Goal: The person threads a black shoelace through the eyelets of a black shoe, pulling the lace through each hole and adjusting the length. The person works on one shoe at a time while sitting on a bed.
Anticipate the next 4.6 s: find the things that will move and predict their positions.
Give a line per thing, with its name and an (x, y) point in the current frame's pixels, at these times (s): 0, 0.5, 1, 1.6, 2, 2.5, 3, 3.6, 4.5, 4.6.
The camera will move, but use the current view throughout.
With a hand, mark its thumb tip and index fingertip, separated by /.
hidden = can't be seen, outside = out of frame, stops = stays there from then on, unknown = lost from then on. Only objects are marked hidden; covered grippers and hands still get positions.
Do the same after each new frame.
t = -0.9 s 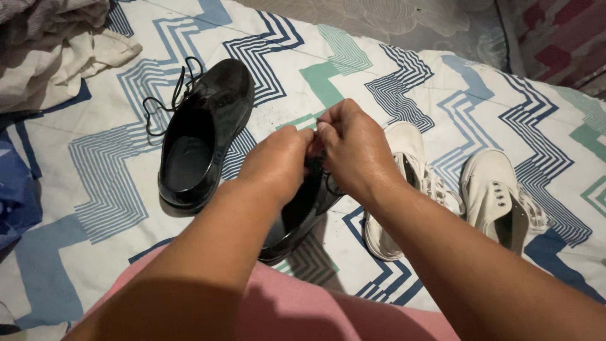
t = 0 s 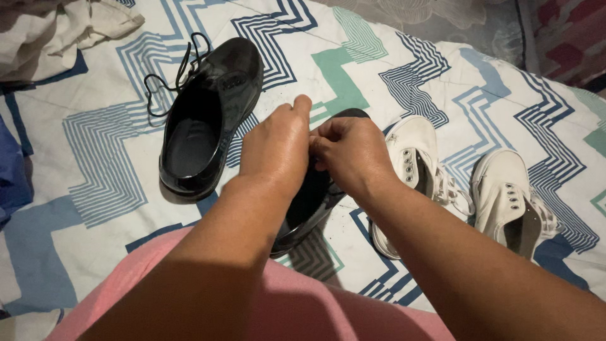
black shoelace: (312, 142) (308, 136) (306, 134) (306, 133) (309, 138) (308, 139) (307, 140) (295, 130) (307, 136) (305, 140)
left hand: (300, 134)/(303, 119) (297, 137)/(295, 134) (300, 139)/(293, 138) (305, 133)/(298, 138) (307, 135)/(299, 138) (306, 139)/(304, 139) (304, 137)/(299, 141) (269, 98)/(280, 102) (304, 119)/(299, 124) (298, 114)/(303, 124)
right hand: (311, 141)/(311, 147) (309, 138)/(310, 145) (310, 137)/(312, 143) (309, 141)/(315, 146) (303, 143)/(316, 151) (309, 144)/(321, 130) (308, 146)/(317, 121) (312, 149)/(320, 129) (320, 152)/(317, 133) (319, 141)/(313, 134)

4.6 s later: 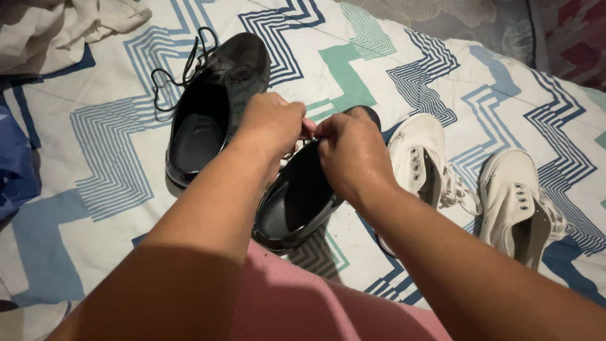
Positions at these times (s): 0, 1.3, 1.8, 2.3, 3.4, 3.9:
glossy black shoe: (315, 180) (313, 184) (329, 192) stops
black shoelace: (311, 137) (290, 147) (327, 148) (379, 134) (367, 145) (343, 157)
left hand: (304, 110)/(308, 121) (272, 110)/(266, 115) (278, 127)/(268, 126) (354, 122)/(356, 105) (369, 143)/(356, 140) (337, 148)/(331, 153)
right hand: (325, 139)/(319, 131) (318, 157)/(308, 145) (370, 102)/(365, 105) (404, 99)/(364, 108) (375, 123)/(376, 122) (360, 154)/(354, 154)

